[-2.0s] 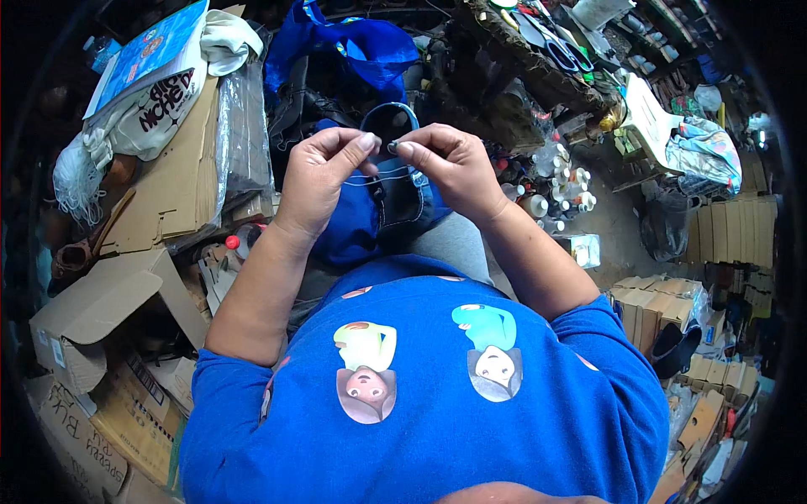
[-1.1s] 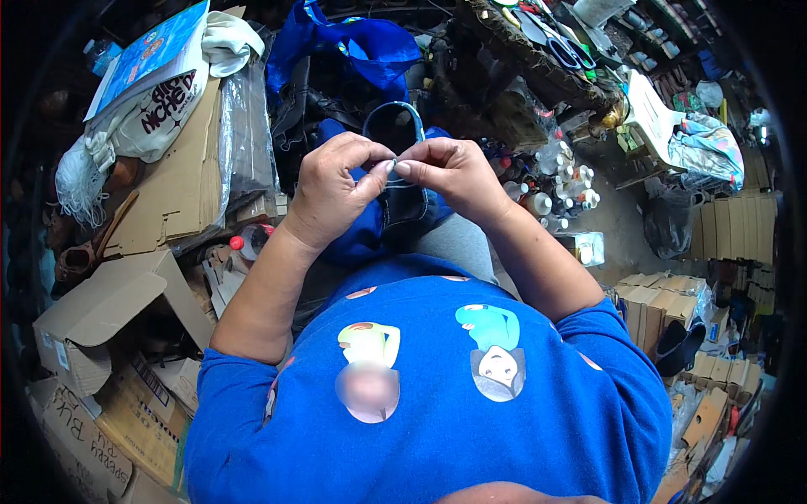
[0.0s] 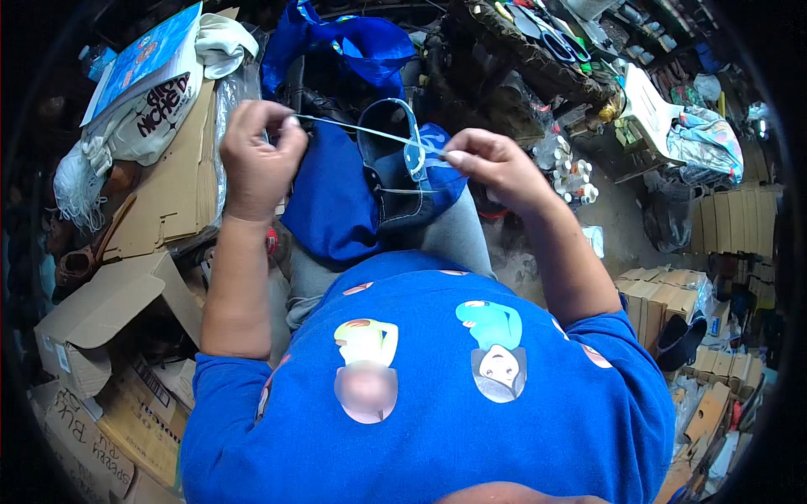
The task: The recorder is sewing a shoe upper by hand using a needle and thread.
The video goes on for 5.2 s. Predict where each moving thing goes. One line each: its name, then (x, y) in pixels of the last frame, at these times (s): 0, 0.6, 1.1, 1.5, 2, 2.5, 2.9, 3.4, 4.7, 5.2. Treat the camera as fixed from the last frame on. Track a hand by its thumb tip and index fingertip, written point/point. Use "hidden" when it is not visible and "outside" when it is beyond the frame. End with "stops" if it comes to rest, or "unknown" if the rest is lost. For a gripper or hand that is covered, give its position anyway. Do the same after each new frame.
navy shoe upper with white lace: (393, 166) (393, 166) (393, 166) (393, 166) (393, 166) (393, 166) (404, 167) (436, 103) (328, 138) (324, 138)
white sewing thread: (373, 131) (393, 139) (420, 137) (535, 164) (499, 191) (493, 181) (495, 187) (514, 193) hidden hidden
sewing needle: (393, 190) (483, 124) hidden hidden hidden hidden hidden hidden hidden hidden
sewing needle: (380, 185) (479, 141) (539, 120) hidden hidden hidden hidden hidden hidden hidden
left hand: (289, 122)/(285, 121) (256, 167)/(253, 168) (295, 174)/(291, 175) (387, 287)/(441, 246) outside (338, 288)/(461, 289) (375, 87)/(400, 101) (462, 109)/(474, 103) (348, 121)/(388, 116) (340, 118)/(378, 104)
right hand: (448, 159)/(443, 161) (521, 140)/(518, 139) (554, 112)/(542, 115) (670, 141)/(657, 136) (614, 118)/(602, 109) (597, 119)/(590, 108) (566, 123)/(555, 110) (523, 114)/(500, 100) (375, 155)/(392, 131) (383, 146)/(394, 115)

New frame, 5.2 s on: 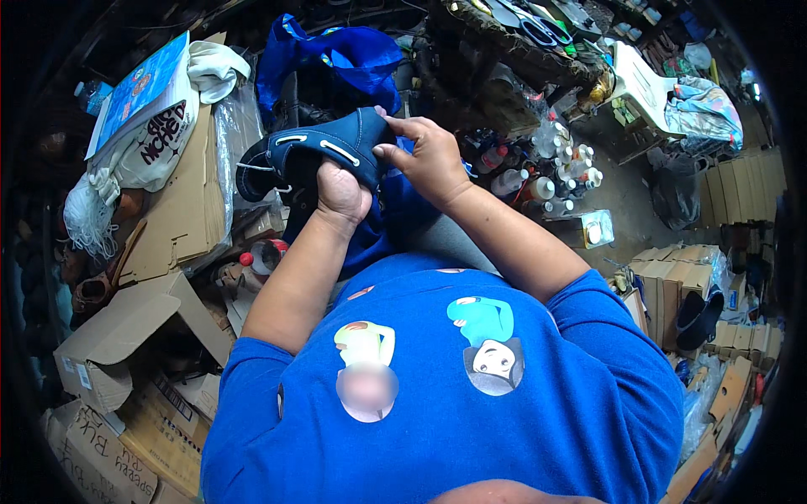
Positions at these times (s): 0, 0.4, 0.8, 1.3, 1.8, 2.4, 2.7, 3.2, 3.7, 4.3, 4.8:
navy shoe upper with white lace: (323, 149) (322, 147) (330, 169) (338, 170) (369, 140) (405, 182) (401, 176) (385, 173) (390, 174) (400, 170) (402, 170)
left hand: (335, 128)/(371, 111) (334, 124)/(373, 109) (351, 146)/(378, 139) (407, 164)/(404, 146) (370, 121)/(397, 120) (403, 152)/(419, 158) (382, 156)/(407, 160) (363, 149)/(391, 151) (367, 147)/(392, 155) (380, 144)/(404, 153) (382, 144)/(407, 152)
right hand: (379, 151)/(387, 120) (379, 145)/(395, 128) (399, 167)/(408, 155) (401, 171)/(415, 167) (424, 162)/(426, 158) (412, 182)/(404, 184) (413, 159)/(415, 174) (437, 168)/(426, 171) (409, 178)/(398, 173) (415, 178)/(401, 175) (418, 177)/(411, 174)

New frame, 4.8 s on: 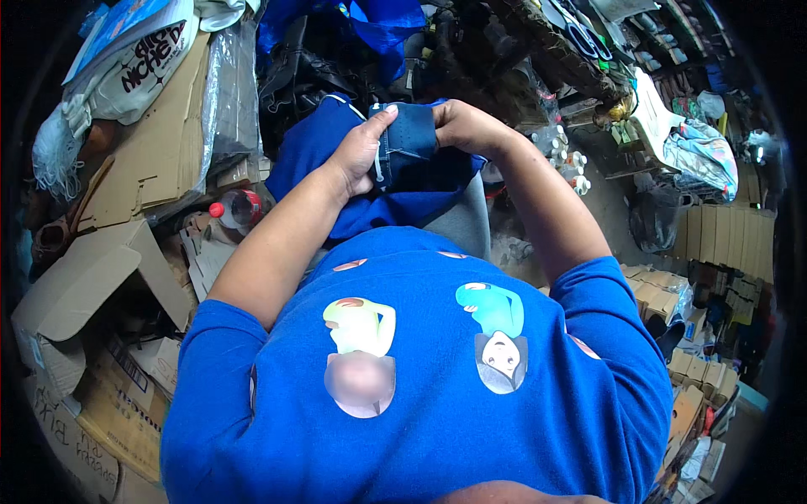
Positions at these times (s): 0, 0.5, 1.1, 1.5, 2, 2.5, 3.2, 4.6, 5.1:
navy shoe upper with white lace: (406, 139) (392, 131) (396, 137) (398, 137) (394, 136) (396, 137) (407, 134) (394, 131) (386, 138)
white sewing thread: hidden hidden (529, 114) (420, 153) (416, 152) (411, 158) (415, 159) (398, 160) (380, 135)
sewing needle: hidden hidden hidden (422, 147) (416, 149) (413, 151) (414, 151) hidden (317, 86)
left hand: (391, 106)/(414, 121) (383, 107)/(405, 118) (405, 121)/(416, 120) (409, 165)/(416, 130) (406, 162)/(411, 127) (392, 150)/(394, 137) (402, 151)/(409, 136) (368, 146)/(375, 143) (329, 88)/(340, 81)
right hand: (421, 148)/(412, 144) (394, 154)/(390, 144) (667, 100)/(664, 61) (439, 159)/(431, 149) (429, 155)/(424, 148) (421, 150)/(418, 148) (423, 154)/(419, 152) (391, 133)/(397, 137) (393, 129)/(389, 133)

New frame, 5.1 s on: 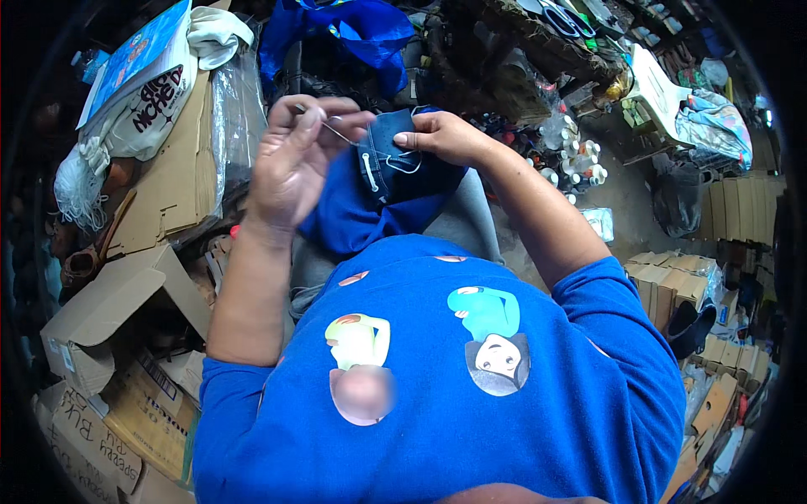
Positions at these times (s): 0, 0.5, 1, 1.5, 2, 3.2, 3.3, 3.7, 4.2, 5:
white sewing thread: (366, 147) (336, 157) (391, 172) (443, 107) (497, 122) (387, 155) (387, 155) (386, 157) (390, 156) (501, 117)
left hand: (314, 111)/(322, 103) (285, 129)/(280, 112) (367, 138)/(388, 136) (367, 127)/(392, 127) (377, 122)/(409, 124) (373, 118)/(405, 124) (374, 118)/(405, 125) (380, 120)/(407, 132) (382, 119)/(408, 128) (357, 177)/(353, 172)
right hand: (393, 140)/(392, 144) (431, 123)/(425, 112) (447, 134)/(445, 118) (457, 90)/(458, 91) (585, 83)/(581, 72) (426, 147)/(416, 147) (426, 148)/(416, 148) (412, 153)/(398, 149) (429, 141)/(420, 130) unknown

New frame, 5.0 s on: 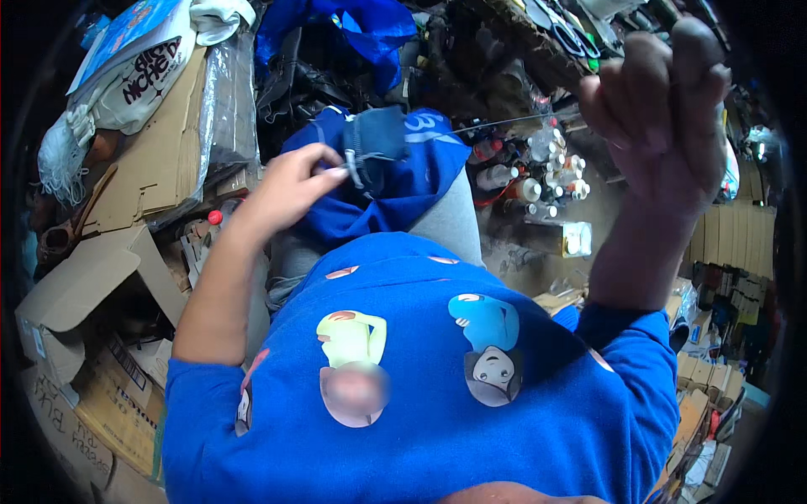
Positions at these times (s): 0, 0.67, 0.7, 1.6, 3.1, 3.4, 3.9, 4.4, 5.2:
navy shoe upper with white lace: (375, 146) (375, 146) (375, 146) (398, 160) (398, 162) (396, 162) (396, 162) (396, 162) (390, 160)
white sewing thread: (498, 122) (307, 153) (305, 153) (398, 192) (407, 183) (424, 176) (414, 177) (409, 182) (403, 176)
sewing needle: hidden hidden hidden hidden (421, 181) (427, 176) (437, 169) (419, 178) (409, 175)
left hand: (338, 174)/(335, 169) (155, 188)/(159, 188) (150, 184)/(157, 183) (382, 183)/(381, 128) (380, 169)/(391, 121) stops
right hand: (728, 90)/(679, 43) (475, 151)/(489, 156) (475, 151)/(489, 156) (413, 181)/(428, 150) (433, 188)/(427, 180) (527, 133)/(518, 130) (447, 185)/(441, 175) (436, 185)/(425, 177) (415, 182)/(413, 173)

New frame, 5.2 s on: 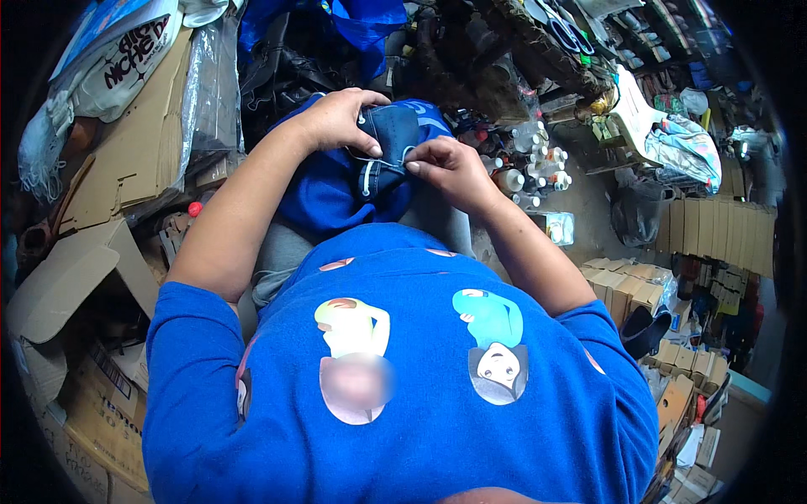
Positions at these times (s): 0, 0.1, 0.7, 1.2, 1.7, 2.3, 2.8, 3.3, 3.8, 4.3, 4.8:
white sewing thread: (398, 164) (397, 163) (398, 162) (400, 162) (336, 153) (373, 166) (375, 167) (373, 166) (352, 165) (358, 167) (362, 165)
sewing needle: (405, 163) (402, 163) (411, 161) (416, 159) (404, 163) (394, 164) stops
left hand: (370, 154)/(385, 104) (370, 153)/(386, 104) (378, 151)/(386, 106) (375, 153)/(393, 110) (275, 113)/(300, 91) (349, 161)/(363, 150) (353, 161)/(365, 155) (345, 167)/(366, 156) (345, 158)/(364, 153) (352, 156)/(372, 152) (354, 157)/(364, 151)
right hand: (411, 170)/(409, 161) (407, 168)/(405, 159) (422, 172)/(412, 162) (425, 170)/(426, 160) (420, 168)/(405, 157) (433, 174)/(401, 160) (413, 163)/(398, 159) (413, 170)/(395, 160) (408, 168)/(393, 159) (408, 167)/(393, 160) (404, 177)/(394, 159)

